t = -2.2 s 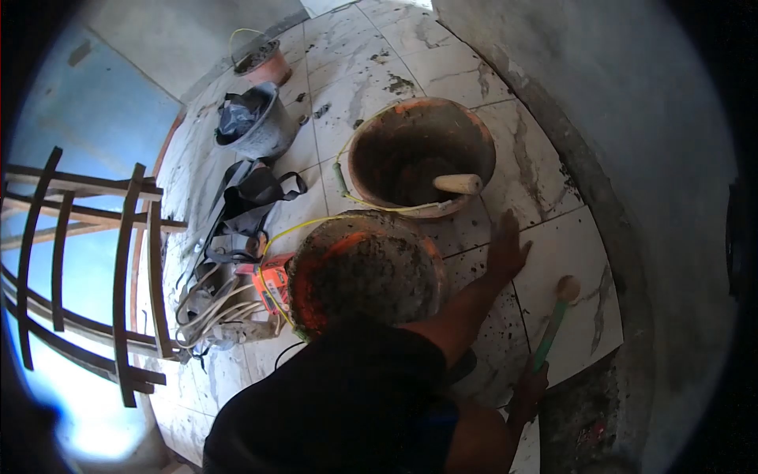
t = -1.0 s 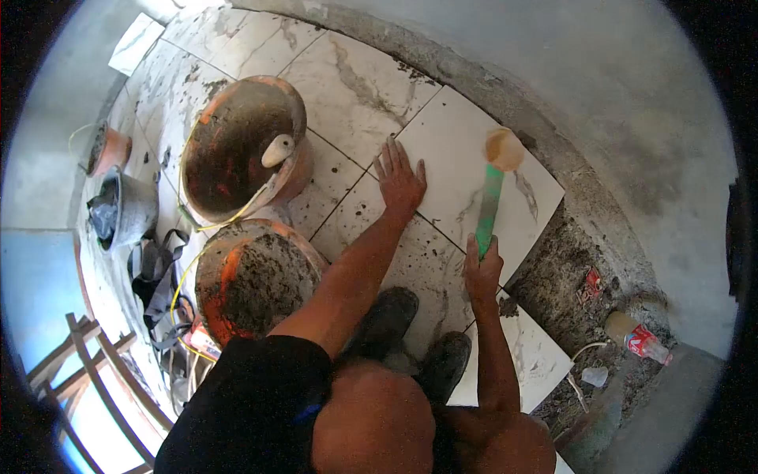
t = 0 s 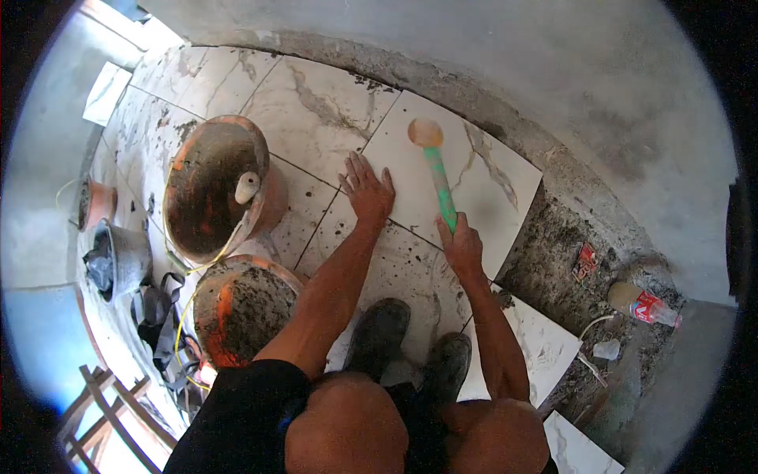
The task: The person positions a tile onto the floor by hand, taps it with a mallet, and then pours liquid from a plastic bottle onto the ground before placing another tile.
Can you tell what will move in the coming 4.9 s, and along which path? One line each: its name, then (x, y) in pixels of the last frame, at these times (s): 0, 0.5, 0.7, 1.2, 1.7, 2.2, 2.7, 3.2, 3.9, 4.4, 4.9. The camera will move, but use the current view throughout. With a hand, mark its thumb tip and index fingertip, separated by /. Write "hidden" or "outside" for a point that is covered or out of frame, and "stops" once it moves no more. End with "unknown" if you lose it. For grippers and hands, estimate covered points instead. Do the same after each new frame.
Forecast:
rubber mallet with green handle: (437, 171) (445, 211) (441, 226) (455, 227) (491, 218) (487, 233) (505, 231) (503, 205) (512, 185) (516, 196) (475, 176)
left hand: (385, 172)/(359, 156) (380, 176)/(350, 167) (377, 173)/(346, 163) (379, 179)/(352, 166) (415, 190)/(404, 165) (415, 193)/(405, 167) (433, 254)/(466, 196) (432, 250)/(466, 194) (429, 250)/(466, 195) (430, 250)/(463, 193) (420, 245)/(457, 186)
right hand: (437, 222)/(451, 223) (452, 264)/(467, 262) (450, 271)/(465, 268) (458, 276)/(472, 275) (477, 270)/(488, 272) (476, 279)/(489, 280) (491, 278)/(503, 281) (492, 249)/(502, 254) (496, 232)/(508, 236) (501, 242)/(509, 246) (467, 222)/(480, 220)

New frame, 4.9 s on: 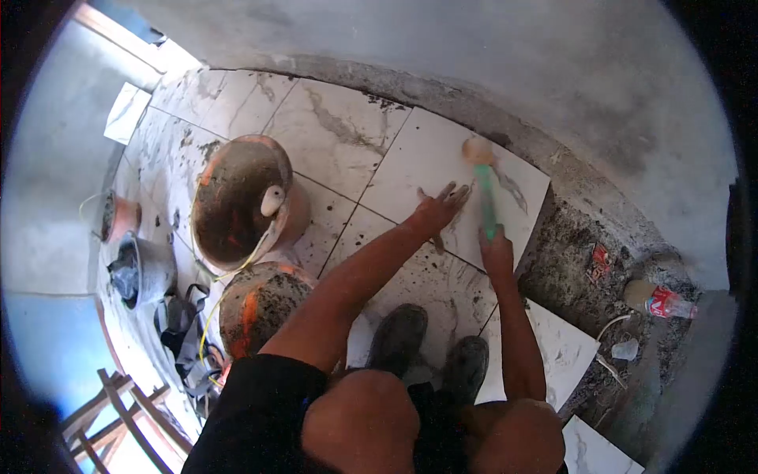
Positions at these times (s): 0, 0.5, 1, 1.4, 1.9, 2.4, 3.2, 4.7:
rubber mallet with green handle: (484, 185) (483, 188) (488, 201) (480, 210) (480, 185) (496, 206) (478, 244) (520, 193)
left hand: (436, 252)/(468, 195) (436, 255)/(463, 196) (417, 241)/(427, 182) (417, 242)/(426, 182) (416, 240)/(426, 182) (417, 240)/(426, 182) (414, 240)/(427, 182) (427, 242)/(472, 192)
right hand: (480, 229)/(492, 226) (480, 225)/(489, 232) (475, 254)/(487, 256) (476, 255)/(488, 256) (479, 225)/(492, 229) (492, 253)/(502, 256) (480, 293)/(497, 285) (509, 240)/(517, 246)

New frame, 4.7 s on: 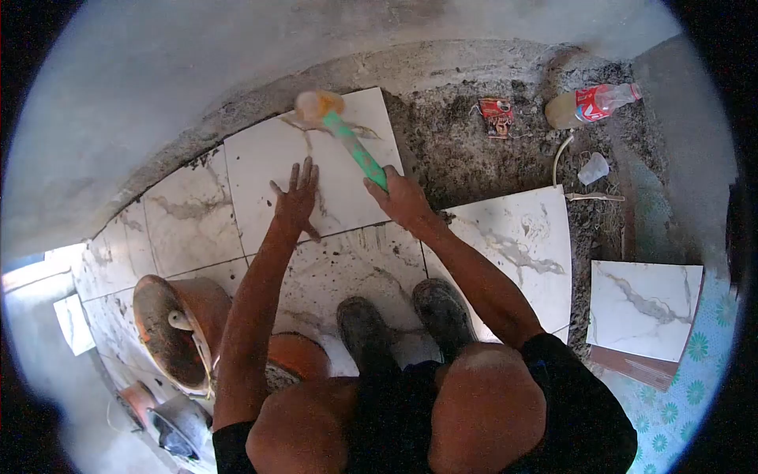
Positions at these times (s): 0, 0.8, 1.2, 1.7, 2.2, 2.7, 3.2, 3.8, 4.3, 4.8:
rubber mallet with green handle: (345, 135) (297, 150) (276, 156) (282, 151) (300, 167) (321, 199) (338, 209) (346, 207) (356, 148) (358, 141)
left hand: (314, 241)/(313, 168) (312, 241)/(312, 170) (315, 245)/(282, 183) (317, 241)/(276, 188) (318, 243)/(277, 190) (298, 244)/(254, 203) (284, 248)/(244, 206) (283, 250)/(243, 207) (285, 213)/(243, 213) (295, 215)/(248, 222)
right hand: (368, 184)/(386, 179) (333, 188)/(351, 175) (317, 193)/(333, 177) (317, 188)/(332, 174) (334, 206)/(352, 190) (353, 231)/(368, 219) (371, 250)/(380, 224) (381, 239)/(396, 222) (364, 206)/(372, 201) (368, 188)/(381, 177)

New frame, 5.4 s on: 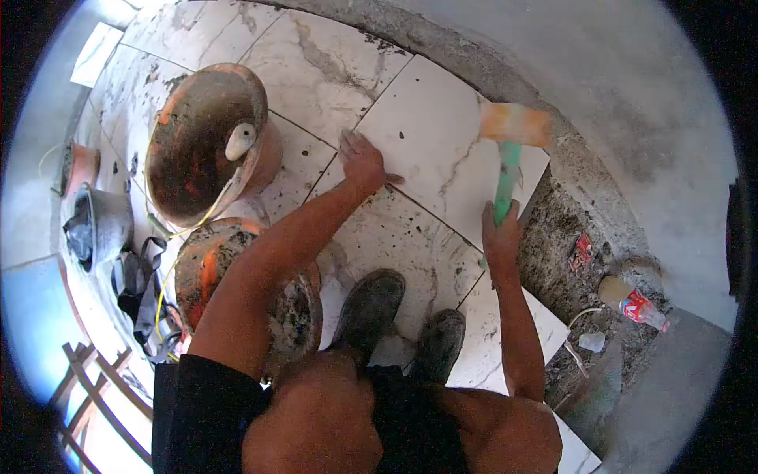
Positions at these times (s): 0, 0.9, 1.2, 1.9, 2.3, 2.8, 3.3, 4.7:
rubber mallet with green handle: (509, 165) (473, 158) (463, 163) (467, 160) (472, 155) (481, 144) (500, 162) (521, 213)
right hand: (489, 206)/(501, 204) (473, 204)/(489, 192) (476, 211)/(487, 201) (472, 209)/(483, 195) (474, 209)/(486, 197) (476, 199)/(489, 187) (489, 218)/(503, 206) (507, 262)/(513, 265)

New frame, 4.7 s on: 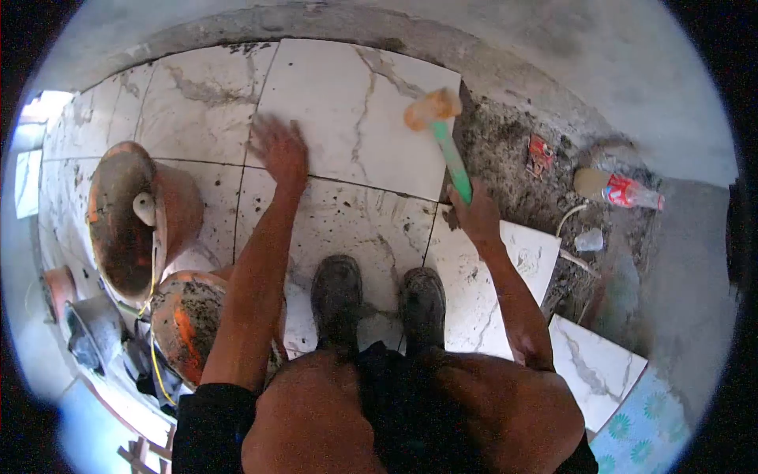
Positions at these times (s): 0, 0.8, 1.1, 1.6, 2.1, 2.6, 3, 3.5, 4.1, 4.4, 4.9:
rubber mallet with green handle: (445, 142) (459, 165) (448, 158) (454, 117) (455, 99) (438, 103) (449, 96) (445, 107) (450, 112) (447, 107) (382, 112)
left hand: (295, 124)/(268, 114) (382, 147)/(378, 118) (382, 148)/(378, 121) (382, 146)/(379, 121) (381, 147)/(380, 121) (382, 147)/(380, 121) (382, 147)/(381, 122) (382, 146)/(379, 121) (382, 146)/(375, 120) (379, 146)/(372, 121) (281, 121)/(250, 117)
right hand: (451, 199)/(460, 199) (457, 200)/(471, 203) (449, 198)/(466, 201) (449, 158)/(466, 161) (446, 139)/(465, 143) (433, 135)/(452, 133) (441, 137)/(457, 141) (442, 144)/(459, 144) (450, 152)/(462, 156) (442, 147)/(452, 156) (380, 147)/(395, 147)

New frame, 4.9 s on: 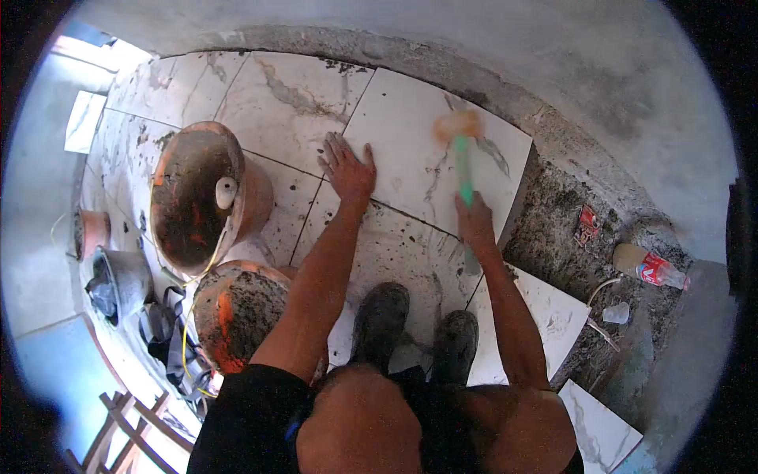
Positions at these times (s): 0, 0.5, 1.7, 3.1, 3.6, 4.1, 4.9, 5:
rubber mallet with green handle: (462, 162) (460, 150) (445, 174) (478, 204) (497, 206) (505, 172) (520, 163) (516, 157)
left hand: (367, 146)/(339, 135) (366, 147)/(337, 136) (353, 147)/(325, 135) (432, 173)/(427, 148) unknown
right hand: (455, 194)/(466, 196) (456, 183)/(465, 187) (438, 220)/(445, 221) (481, 242)/(489, 245) (494, 247)/(504, 241) (496, 212)/(497, 225) (507, 200)/(512, 208) (506, 193)/(511, 203)

